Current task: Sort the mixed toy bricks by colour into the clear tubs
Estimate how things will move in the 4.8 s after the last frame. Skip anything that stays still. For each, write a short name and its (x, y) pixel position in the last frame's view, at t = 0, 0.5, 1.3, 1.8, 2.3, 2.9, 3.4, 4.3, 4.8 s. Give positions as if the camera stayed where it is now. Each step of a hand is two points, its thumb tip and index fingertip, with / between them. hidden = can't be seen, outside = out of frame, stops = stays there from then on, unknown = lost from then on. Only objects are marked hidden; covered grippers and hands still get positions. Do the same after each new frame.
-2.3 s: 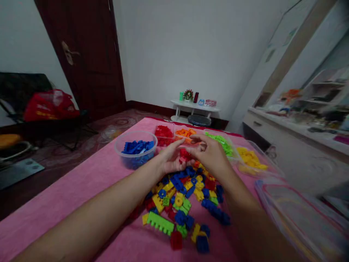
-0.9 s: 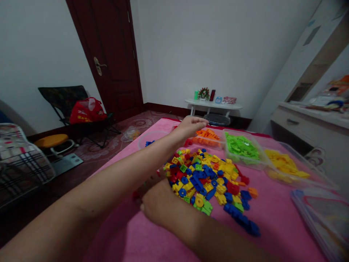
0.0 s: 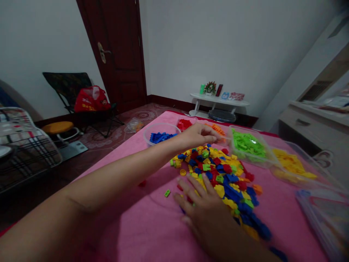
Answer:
pile of mixed toy bricks: (222, 178) (224, 189) stops
long green brick: (201, 219) (199, 206) stops
handful of red bricks: hidden hidden hidden (228, 152) (224, 146) (201, 122) hidden hidden hidden
left hand: (217, 139)/(222, 141) (230, 134)/(236, 137) (203, 157)/(206, 156) (206, 154)/(210, 152) (215, 135)/(224, 143) (203, 116)/(205, 115) (206, 114)/(204, 112) (197, 157)/(203, 155) (223, 153)/(223, 153)
right hand: (180, 216)/(175, 195) (144, 194)/(135, 186) (234, 165)/(231, 160) (225, 155)/(220, 153) (228, 142)/(224, 136) (245, 132)/(238, 129) (256, 137)/(250, 136) (245, 168)/(238, 163) (257, 183)/(249, 177)

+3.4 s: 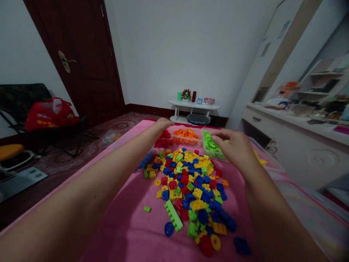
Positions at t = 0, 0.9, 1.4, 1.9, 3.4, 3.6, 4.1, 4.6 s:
handful of red bricks: hidden hidden (186, 160) (182, 157) (188, 151) (188, 153) (189, 156) hidden
left hand: (175, 120)/(173, 119) (169, 163)/(174, 161) (191, 156)/(191, 155) (187, 140)/(194, 148) (200, 160)/(193, 160) (192, 146)/(195, 150) (193, 150)/(195, 156) unknown
right hand: (214, 137)/(211, 137) (214, 166)/(209, 162) (224, 177)/(218, 173) (192, 143)/(191, 139) (206, 160)/(205, 160) (203, 151)/(201, 149) (199, 150)/(197, 149) (194, 141)/(196, 136)

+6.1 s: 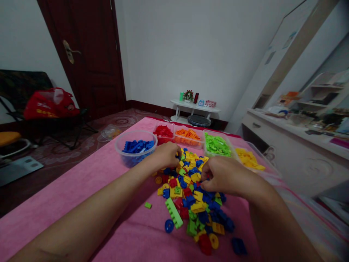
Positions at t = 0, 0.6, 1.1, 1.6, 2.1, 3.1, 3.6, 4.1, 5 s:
handful of blue bricks: (178, 155) (182, 152) (184, 158) (193, 170) (184, 156) (159, 131) (138, 149) hidden hidden
left hand: (176, 161)/(181, 156) (184, 145)/(191, 147) (193, 148)/(195, 154) (190, 174)/(193, 170) (189, 163)/(189, 164) (169, 123)/(170, 124) (155, 145)/(156, 142) unknown
right hand: (205, 181)/(206, 182) (205, 182)/(202, 183) (200, 158)/(198, 157) (205, 168)/(203, 166) (198, 170)/(194, 169) (201, 142)/(198, 142) (190, 160)/(186, 158) (178, 176)/(174, 173) (185, 178)/(178, 174)

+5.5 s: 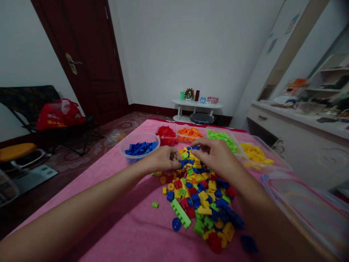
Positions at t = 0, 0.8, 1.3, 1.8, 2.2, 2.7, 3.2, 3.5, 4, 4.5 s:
handful of blue bricks: (182, 163) (181, 153) (183, 155) (189, 160) (185, 156) (146, 142) (142, 147) hidden hidden hidden
left hand: (179, 166)/(180, 164) (187, 143)/(189, 145) (191, 145)/(192, 149) (192, 139)/(199, 153) (192, 141)/(194, 147) (157, 131)/(154, 135) (172, 154)/(175, 155) (172, 160)/(176, 159) (176, 165)/(181, 165) (165, 167)/(170, 168)
right hand: (194, 151)/(190, 148) (204, 161)/(199, 155) (200, 155)/(201, 155) (192, 150)/(188, 147) (192, 147)/(191, 144) (211, 144)/(209, 144) (194, 163)/(184, 159) (194, 167)/(181, 160) (193, 170)/(184, 164) (193, 171)/(185, 164)

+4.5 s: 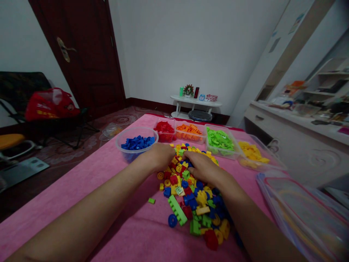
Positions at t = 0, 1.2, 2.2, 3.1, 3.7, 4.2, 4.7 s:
handful of blue bricks: hidden (205, 138) (184, 147) (160, 144) (146, 143) (139, 142) hidden
left hand: (163, 163)/(167, 164) (165, 160)/(170, 159) (185, 142)/(188, 143) unknown
right hand: (190, 168)/(183, 160) (203, 137)/(205, 135) (194, 167)/(195, 167) (192, 147)/(188, 142) (173, 192)/(162, 192) (167, 195)/(165, 196) (198, 151)/(200, 155)

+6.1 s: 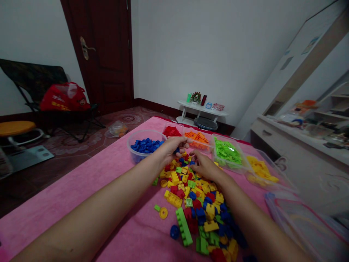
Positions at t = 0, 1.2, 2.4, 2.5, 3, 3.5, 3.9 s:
handful of blue bricks: (178, 151) hidden (183, 156) (183, 155) (184, 161) hidden hidden
left hand: (188, 139)/(191, 143) (185, 165)/(187, 163) (190, 149)/(191, 151) (191, 149)/(192, 149) (183, 167)/(183, 167) (182, 170)/(185, 168) (181, 169)/(181, 164)
right hand: (191, 166)/(189, 156) (196, 174)/(189, 168) (199, 164)/(191, 152) (198, 168)/(191, 155) (195, 171)/(194, 171) (201, 170)/(199, 168) (205, 177)/(200, 174)

